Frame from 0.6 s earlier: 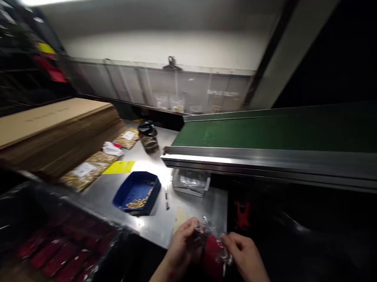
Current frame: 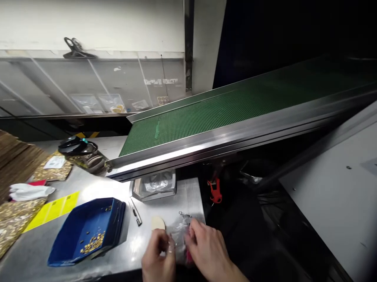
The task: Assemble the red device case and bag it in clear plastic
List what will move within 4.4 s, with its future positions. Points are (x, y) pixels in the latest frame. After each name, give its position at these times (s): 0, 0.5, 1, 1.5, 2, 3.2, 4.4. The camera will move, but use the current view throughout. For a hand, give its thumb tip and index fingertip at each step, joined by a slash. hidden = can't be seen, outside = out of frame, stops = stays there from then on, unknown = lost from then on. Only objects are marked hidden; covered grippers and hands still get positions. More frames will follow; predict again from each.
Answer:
red and black device case: (189, 252) (189, 252) (199, 240) (199, 267) (212, 243) (199, 248) (200, 243)
clear plastic bag: (178, 239) (175, 249) (172, 260) (192, 245) (205, 227) (193, 241) (201, 241)
right hand: (195, 232)/(192, 234) (207, 262)/(209, 267) (203, 248)/(202, 252) outside (213, 266)/(215, 265) (201, 264)/(195, 243) (218, 228)/(219, 236)

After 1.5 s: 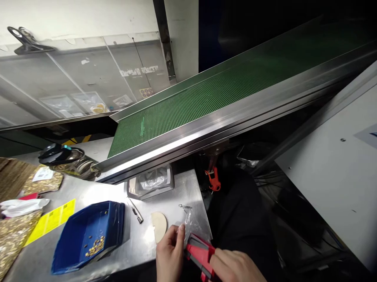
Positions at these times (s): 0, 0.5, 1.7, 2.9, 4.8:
red and black device case: (200, 255) (211, 231) (198, 238) (199, 233) (204, 277)
clear plastic bag: (192, 235) (203, 217) (192, 232) (201, 231) (203, 271)
left hand: (184, 226)/(182, 244) (197, 236)/(200, 230) (190, 235)/(191, 239) (196, 238)/(190, 249) (209, 277)/(209, 267)
right hand: (212, 269)/(212, 270) (213, 252)/(215, 251) (202, 252)/(194, 234) (216, 215)/(219, 222) (201, 243)/(199, 244)

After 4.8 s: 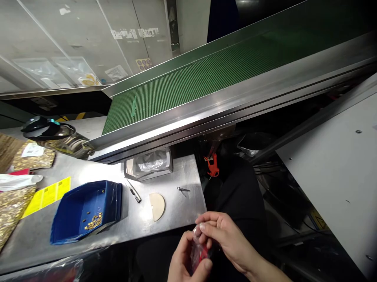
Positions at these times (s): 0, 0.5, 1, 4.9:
left hand: (206, 254)/(205, 245) (194, 238)/(195, 240) unknown
right hand: (199, 224)/(196, 224) (209, 279)/(195, 235) (203, 237)/(198, 231) unknown

